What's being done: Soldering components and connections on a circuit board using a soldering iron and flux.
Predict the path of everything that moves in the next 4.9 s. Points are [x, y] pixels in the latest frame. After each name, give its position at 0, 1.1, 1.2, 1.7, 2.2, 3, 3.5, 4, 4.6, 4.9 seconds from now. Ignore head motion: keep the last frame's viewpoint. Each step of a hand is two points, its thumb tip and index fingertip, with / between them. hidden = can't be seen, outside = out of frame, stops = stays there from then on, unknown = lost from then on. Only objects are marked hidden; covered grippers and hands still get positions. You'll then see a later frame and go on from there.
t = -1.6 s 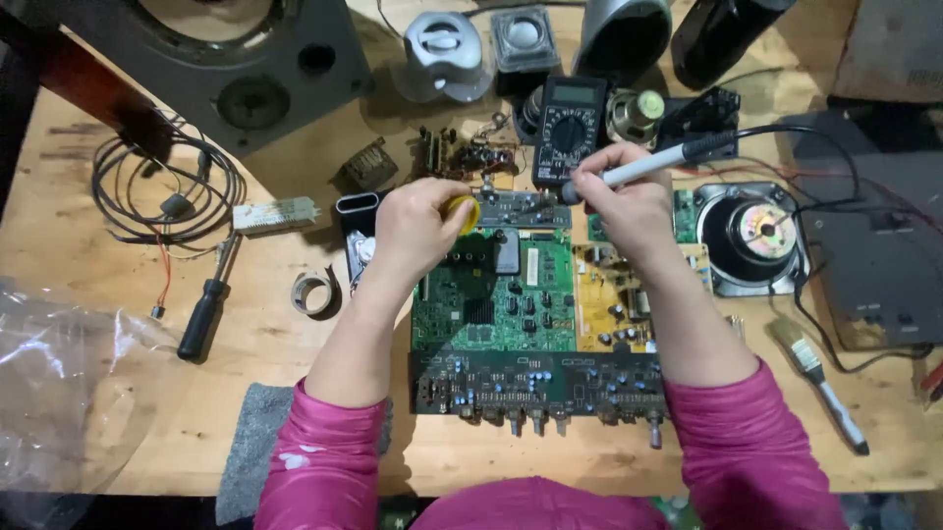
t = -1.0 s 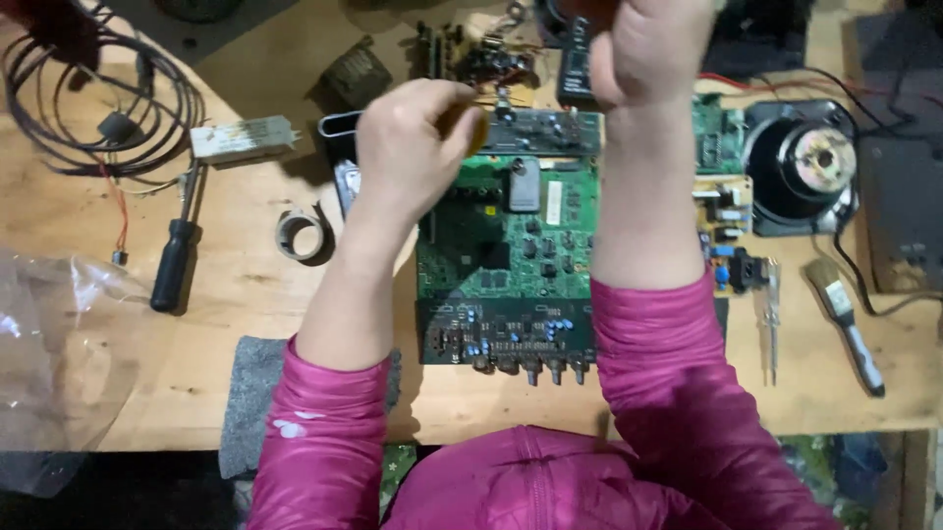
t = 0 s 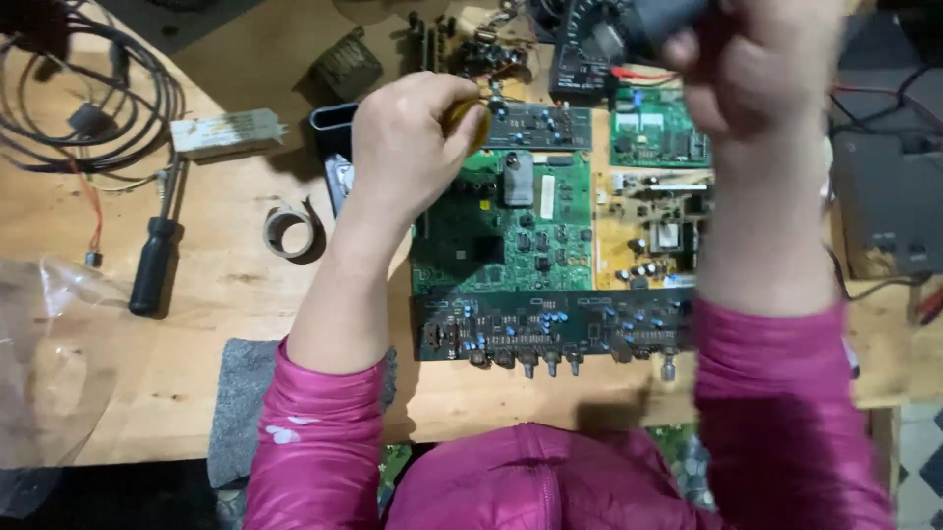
white and grey soldering iron: hidden [702, 302] [708, 298] [750, 259] [666, 100] [631, 132] [635, 138] [634, 141] [644, 137] [649, 136]
yellow solder wire spool: [471, 124] [501, 158] [500, 157] [487, 143] [475, 136] [481, 141] [476, 140] [471, 147] [482, 150] [487, 151]
left hand: [479, 107]/[476, 100] [504, 138]/[507, 144] [503, 137]/[506, 145] [495, 125]/[498, 124] [480, 125]/[485, 111] [486, 130]/[490, 119] [481, 127]/[487, 114] [478, 132]/[484, 121] [490, 138]/[494, 126] [494, 140]/[498, 129]

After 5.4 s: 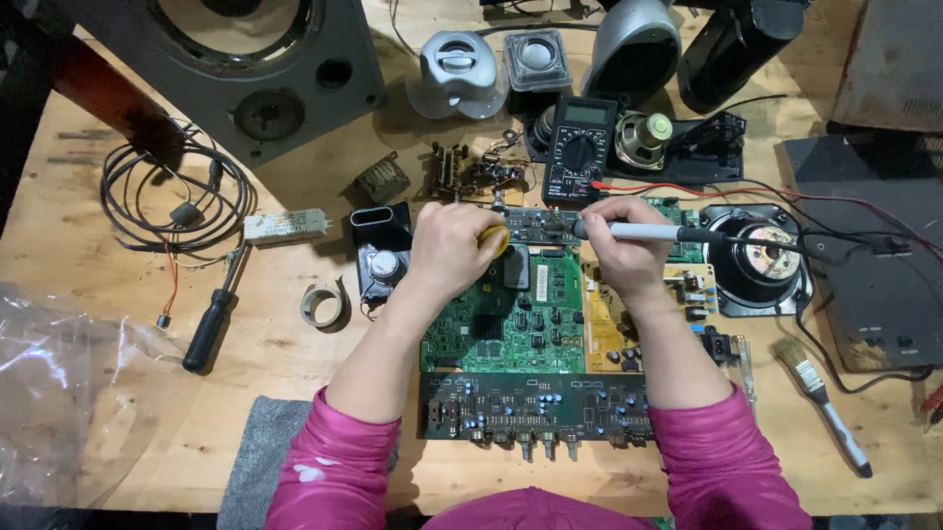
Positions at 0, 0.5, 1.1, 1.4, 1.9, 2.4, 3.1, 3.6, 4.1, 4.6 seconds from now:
white and grey soldering iron: [626, 231] [623, 232] [641, 230] [638, 230] [638, 228] [631, 229] [626, 232] [655, 223] [650, 232] [665, 224]
yellow solder wire spool: [495, 240] [496, 237] [498, 237] [500, 237] [497, 232] [503, 243] [506, 242] [511, 230] [549, 261] [536, 255]
left hand: [502, 232]/[505, 223] [501, 228]/[504, 221] [503, 229]/[506, 220] [504, 229]/[506, 222] [501, 224]/[501, 215] [512, 236]/[512, 227] [512, 236]/[515, 228] [503, 210]/[504, 198] [544, 241]/[545, 227] [533, 233]/[533, 220]
right hand: [587, 210]/[590, 220] [583, 210]/[586, 220] [605, 203]/[606, 216] [601, 204]/[603, 217] [599, 202]/[601, 215] [594, 205]/[596, 218] [592, 207]/[593, 221] [638, 200]/[614, 205] [609, 218]/[610, 215] [636, 205]/[631, 212]

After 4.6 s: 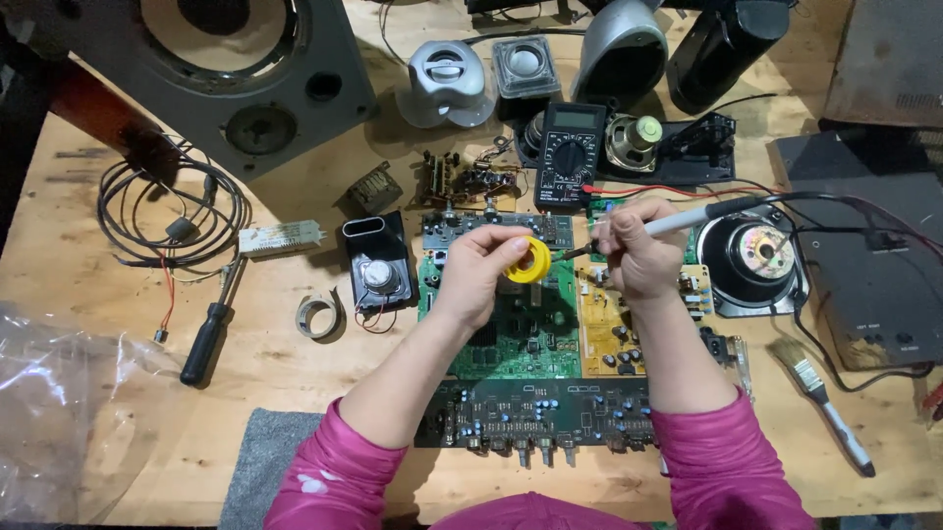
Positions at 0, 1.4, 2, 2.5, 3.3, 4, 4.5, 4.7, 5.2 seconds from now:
white and grey soldering iron: [654, 227] [612, 254] [625, 249] [619, 245] [640, 244] [643, 248] [619, 247] [621, 248] [637, 241]
yellow solder wire spool: [528, 261] [498, 249] [499, 246] [501, 243] [501, 244] [483, 249] [482, 251] [482, 249] [494, 255]
left hand: [524, 239]/[524, 226] [502, 239]/[503, 230] [502, 237]/[504, 228] [505, 235]/[505, 225] [505, 233]/[505, 224] [488, 234]/[492, 227] [487, 237]/[492, 230] [486, 236]/[492, 228] [500, 243]/[504, 234]
right hand: [624, 209]/[621, 216] [564, 236]/[567, 250] [585, 223]/[582, 237] [580, 219]/[577, 233] [603, 213]/[596, 230] [611, 219]/[598, 243] [578, 220]/[580, 248] [580, 220]/[580, 247] [602, 211]/[598, 239]

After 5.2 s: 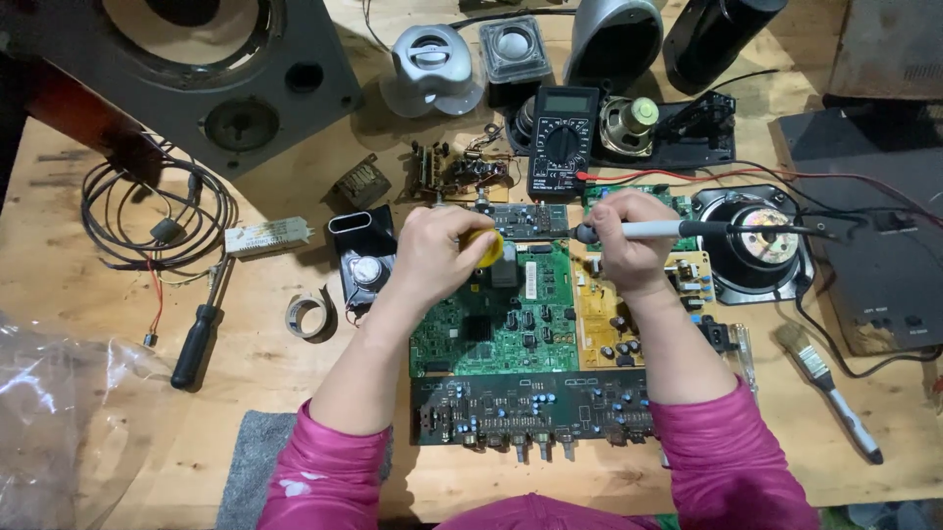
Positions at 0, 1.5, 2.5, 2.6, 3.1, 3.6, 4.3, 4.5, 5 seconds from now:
white and grey soldering iron: [634, 230] [635, 223] [652, 209] [642, 204] [627, 205] [621, 210] stops
yellow solder wire spool: [486, 247] [509, 253] [453, 225] [433, 226] [449, 242] stops
left hand: [492, 235]/[495, 226] [513, 246]/[514, 236] [457, 211]/[460, 204] [434, 211]/[440, 201] [453, 229]/[462, 222] [455, 225]/[464, 218] stops
right hand: [596, 199]/[593, 229] [602, 192]/[600, 223] [656, 180]/[604, 201] [641, 173]/[597, 199] [607, 180]/[578, 203] [577, 196]/[575, 205] stops

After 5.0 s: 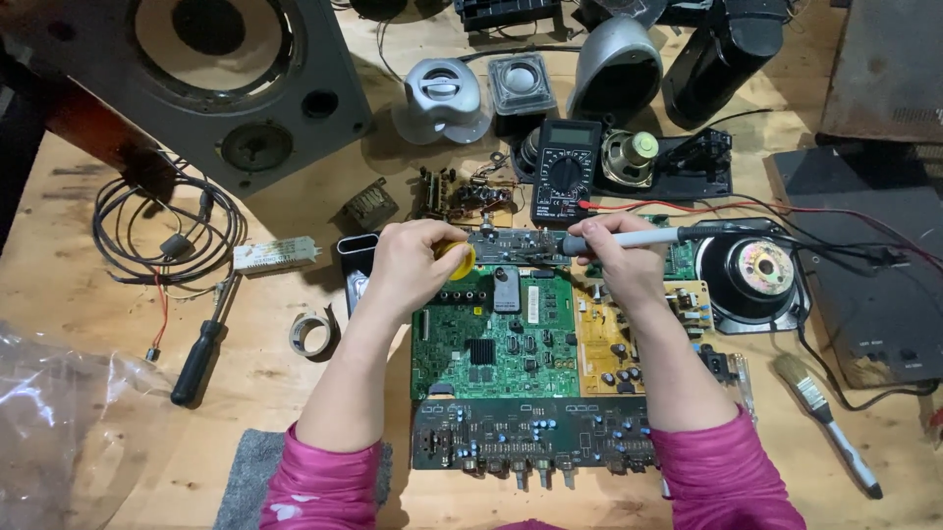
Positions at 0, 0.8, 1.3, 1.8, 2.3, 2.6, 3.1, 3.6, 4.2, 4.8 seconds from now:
white and grey soldering iron: [622, 240] [645, 228] [671, 263] outside [659, 324] [598, 243] [564, 264] [536, 281] [540, 278] [524, 287]
yellow solder wire spool: [458, 261] [461, 267] [446, 275] [435, 282] [410, 280] [415, 282] [378, 287] [380, 284] [367, 284] [362, 282]
left hand: [462, 246]/[467, 237] [465, 254]/[470, 240] [452, 262]/[458, 247] [439, 265]/[443, 250] [414, 263]/[415, 251] [419, 267]/[425, 256] [392, 276]/[396, 268] [390, 273]/[394, 265] [376, 272]/[381, 264] [368, 273]/[373, 263]
right hand: [585, 222]/[582, 234] [686, 193]/[620, 219] [649, 240]/[632, 261] outside/[559, 525] [647, 294]/[612, 315] [586, 212]/[562, 245] [551, 241]/[534, 259] [507, 271]/[497, 273] [515, 268]/[497, 269] [474, 296]/[477, 279]

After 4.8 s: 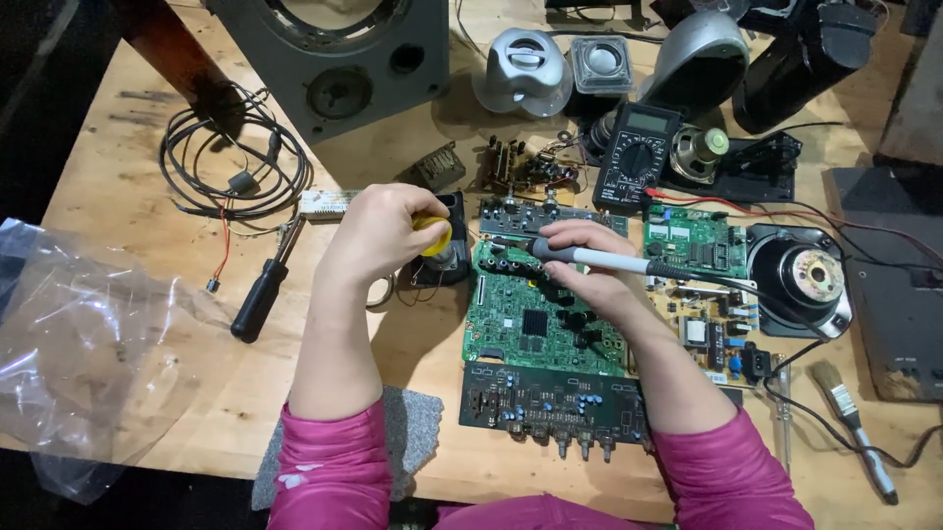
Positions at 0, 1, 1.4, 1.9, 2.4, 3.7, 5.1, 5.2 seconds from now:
white and grey soldering iron: [595, 258] [597, 251] [595, 253] [587, 256] [589, 255] [594, 250] [627, 218] [628, 219]
yellow solder wire spool: [433, 236] [435, 237] [440, 242] [448, 246] [453, 246] [452, 250] [480, 254] [481, 254]
left hand: [441, 227]/[446, 219] [443, 226]/[448, 221] [449, 233]/[455, 225] [458, 236]/[464, 228] [463, 239]/[469, 231] [465, 242]/[469, 235] [489, 242]/[496, 236] [490, 242]/[497, 237]
right hand: [543, 261]/[549, 245] [549, 258]/[559, 240] [546, 259]/[554, 245] [542, 262]/[550, 247] [545, 261]/[553, 246] [549, 262]/[554, 247] [594, 226]/[602, 199] [594, 227]/[602, 199]

